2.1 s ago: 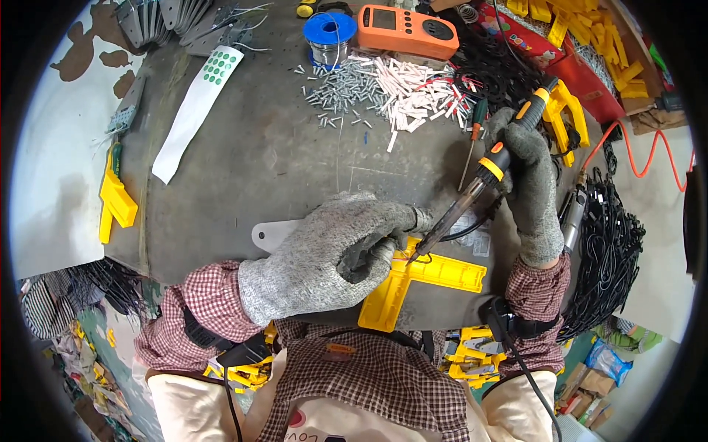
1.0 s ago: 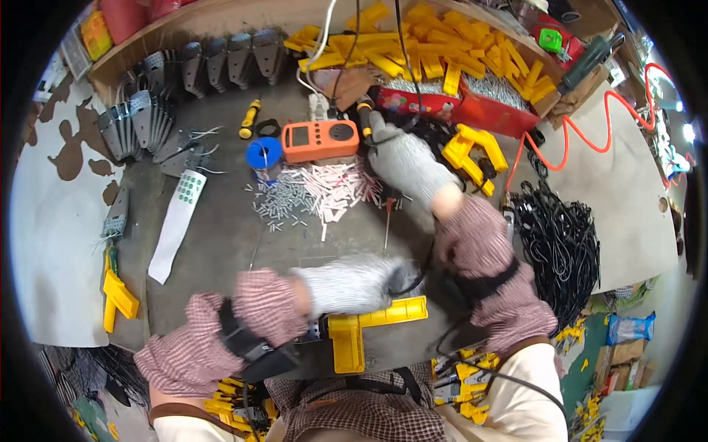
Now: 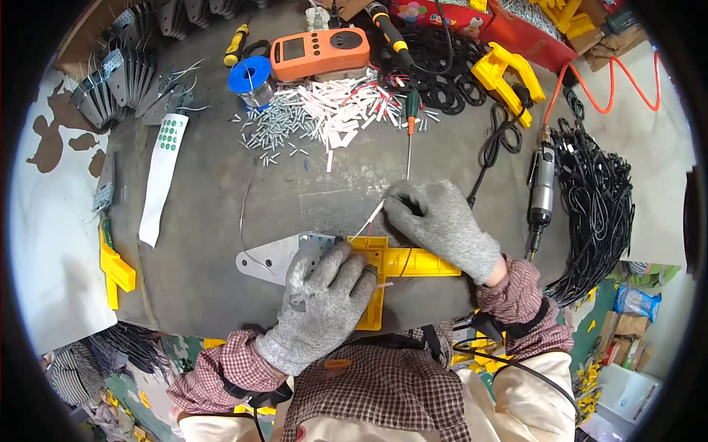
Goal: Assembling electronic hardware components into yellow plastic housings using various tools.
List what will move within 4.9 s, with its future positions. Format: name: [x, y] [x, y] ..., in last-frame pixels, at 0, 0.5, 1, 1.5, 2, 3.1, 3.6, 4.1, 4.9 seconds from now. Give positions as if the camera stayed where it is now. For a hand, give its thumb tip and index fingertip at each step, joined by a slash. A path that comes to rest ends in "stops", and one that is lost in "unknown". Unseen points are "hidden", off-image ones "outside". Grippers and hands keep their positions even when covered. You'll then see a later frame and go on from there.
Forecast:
yellow housing with metal heating plate: [367, 261] [369, 260] [341, 245] [349, 241] [350, 238] [356, 258] [342, 241] [345, 242] [349, 241]
green and orange screwdriver: [412, 124] [412, 124] [405, 119] [402, 233] [400, 241] [404, 126] stops
yellow plastic housing cover: [498, 80] [498, 80] [498, 80] [498, 80] [498, 80] [498, 80] [498, 80] [498, 80] [599, 177]
black power cord with plug: [494, 144] [494, 144] [494, 144] [494, 144] [494, 144] [503, 162] [497, 165] [495, 172] [497, 163]
left hand: [353, 292]/[363, 274] [364, 276]/[375, 256] [350, 291]/[345, 266] [372, 296]/[355, 260] [370, 294]/[356, 265] [371, 242]/[369, 220] [351, 282]/[354, 262] [369, 304]/[362, 270] [378, 317]/[362, 267]
right hand: [390, 209]/[393, 207] [385, 200]/[393, 196] [401, 101]/[418, 85] [377, 253]/[378, 233] [374, 241]/[383, 235] [460, 241]/[456, 211] [444, 241]/[431, 222] [383, 251]/[349, 234] [564, 183]/[544, 157]

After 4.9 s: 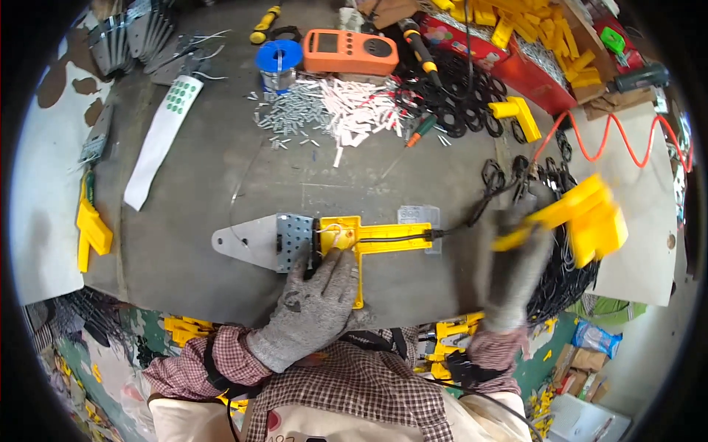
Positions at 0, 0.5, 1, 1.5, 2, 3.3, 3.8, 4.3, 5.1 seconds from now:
yellow housing with metal heating plate: [341, 238] [330, 239] [327, 240] [326, 249] [326, 249] [321, 235] [326, 225] [330, 233] [323, 247]
yellow plastic housing cover: [577, 212] [370, 262] [332, 236] [331, 251] [331, 251] [326, 238] [329, 233] [335, 236] [98, 203]
left hand: [356, 315]/[348, 265] [347, 313]/[343, 273] [332, 314]/[345, 263] [311, 143]/[286, 110] [297, 125]/[294, 111] [319, 331]/[342, 296] [333, 275]/[348, 216] [329, 312]/[354, 237] [125, 245]/[91, 217]
right hand: [545, 213]/[531, 189] [390, 246]/[400, 215] [373, 213]/[379, 200] [339, 144]/[336, 129] [320, 113]/[324, 100] [370, 255]/[372, 213] [377, 240]/[379, 206] [391, 251]/[387, 211] [365, 256]/[360, 189]

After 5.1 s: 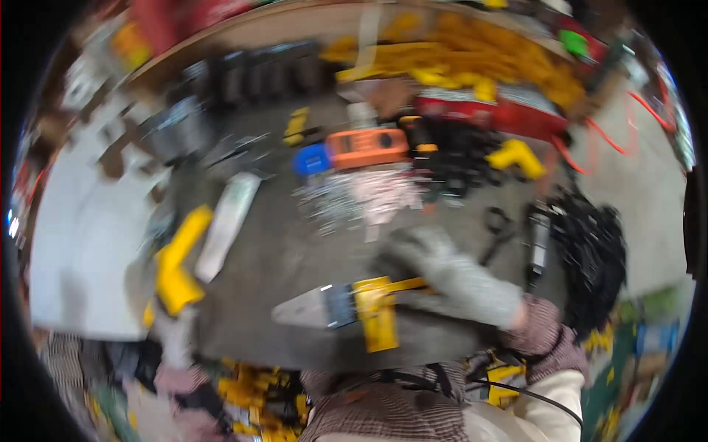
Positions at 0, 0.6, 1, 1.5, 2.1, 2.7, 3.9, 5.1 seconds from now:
yellow plastic housing cover: hidden hidden hidden hidden [522, 66] [511, 233] [378, 299] [381, 301]
left hand: [202, 301]/[168, 275] [356, 358]/[361, 319] [362, 361]/[368, 328] [358, 353]/[370, 332] [359, 358]/[370, 336] [382, 357]/[385, 327] [387, 364]/[388, 337] [371, 368]/[372, 333]
right hand: [403, 302]/[395, 254] [494, 123]/[488, 115] [471, 104]/[467, 94] [500, 82]/[496, 73] [521, 88]/[527, 55] [548, 236]/[542, 215] [408, 305]/[400, 279] [406, 301]/[401, 276]

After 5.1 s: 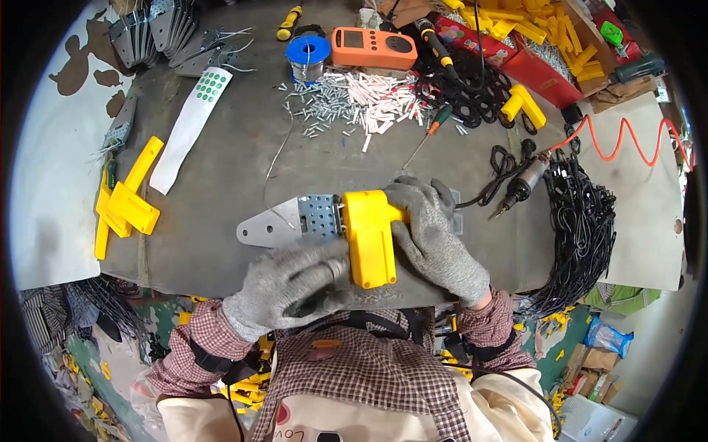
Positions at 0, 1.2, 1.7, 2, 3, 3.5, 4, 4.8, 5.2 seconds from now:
yellow housing with metal heating plate: [364, 217] [357, 212] [357, 212] [362, 211] [371, 214] [359, 233] [361, 248] [355, 218] [358, 213]
yellow plastic housing cover: [370, 221] [362, 214] [362, 214] [367, 213] [376, 216] [364, 234] [365, 256] [359, 220] [365, 216]
left hand: [347, 307]/[352, 263] [311, 115]/[304, 101] [322, 174]/[322, 158] [343, 294]/[359, 280] [315, 104]/[318, 94] [425, 193]/[421, 184] [417, 223]/[422, 195] [361, 194]/[369, 183] [366, 222]/[381, 176]
right hand: [394, 226]/[390, 195] [340, 98]/[330, 94] [416, 220]/[406, 210] [396, 287]/[397, 274] [374, 87]/[371, 76] [435, 223]/[438, 210] [430, 231]/[432, 214] [425, 226]/[433, 216] [497, 208]/[510, 184]

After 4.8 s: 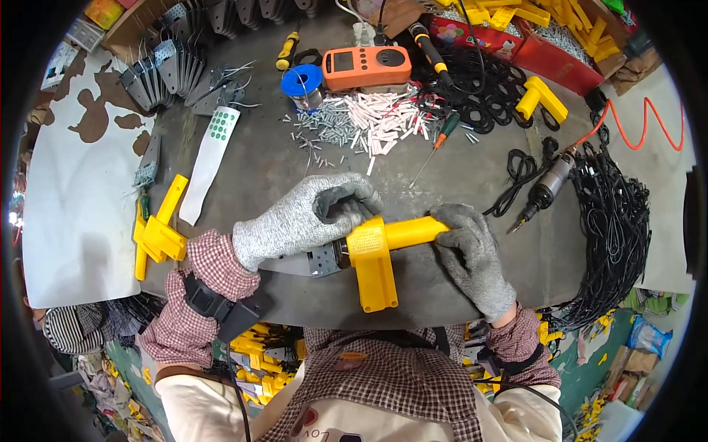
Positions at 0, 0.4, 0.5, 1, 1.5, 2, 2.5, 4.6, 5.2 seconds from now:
yellow housing with metal heating plate: [367, 243] [367, 239] [389, 248] [381, 264] [383, 262] [375, 250] [387, 245] [377, 228] [378, 237]
yellow plastic housing cover: [372, 245] [374, 243] [396, 242] [384, 277] [387, 290] [383, 295] [394, 241] [391, 227] [387, 245]
silver pneumatic screwdriver: [550, 183] [550, 183] [552, 182] [591, 206] [537, 232] [538, 211] [390, 406] [557, 368] [547, 337]
left hand: [366, 223]/[375, 211] [372, 250]/[384, 204] [415, 256]/[428, 203] [439, 246]/[441, 211] [437, 249]/[442, 218] [431, 249]/[443, 216] [388, 288]/[427, 265] [396, 279]/[424, 264] [360, 269]/[404, 255]
right hand: [440, 247]/[446, 238] [518, 223]/[528, 197] [547, 193]/[570, 174] [621, 225]/[607, 156] [565, 267]/[543, 187] [571, 247]/[550, 161] outside/[422, 404] [612, 404]/[642, 349] [594, 346]/[582, 245]

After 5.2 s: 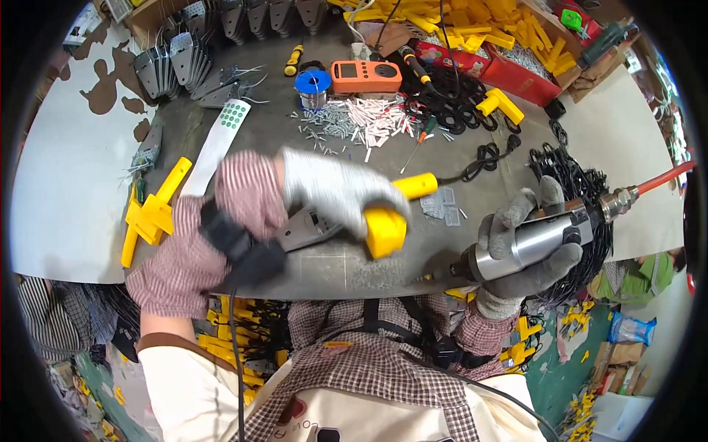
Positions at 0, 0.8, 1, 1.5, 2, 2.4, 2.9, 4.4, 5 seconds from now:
yellow housing with metal heating plate: [376, 210] [374, 225] [377, 225] [377, 224] [373, 231] [370, 218] [349, 228] [352, 249] [350, 254]
yellow plastic housing cover: [384, 217] [379, 231] [382, 229] [381, 232] [379, 240] [375, 223] [357, 231] [349, 250] [348, 255]
silver pneumatic screwdriver: [537, 240] [386, 143] [414, 153] [420, 172] [415, 194] [514, 197] hidden [528, 201] [528, 201]
left hand: [362, 238]/[398, 226] [374, 241]/[376, 194] [377, 241]/[377, 193] [373, 235]/[378, 193] [367, 234]/[363, 194] [288, 206]/[282, 181] [387, 193]/[372, 186] [393, 217]/[397, 209] [384, 234]/[382, 233]
right hand: [577, 250]/[543, 178] [379, 184]/[349, 133] [373, 193]/[354, 174] [392, 225]/[345, 169] [375, 207]/[373, 176] [514, 174]/[511, 170] [507, 112]/[506, 100] [404, 266]/[396, 248] [402, 264]/[400, 251]

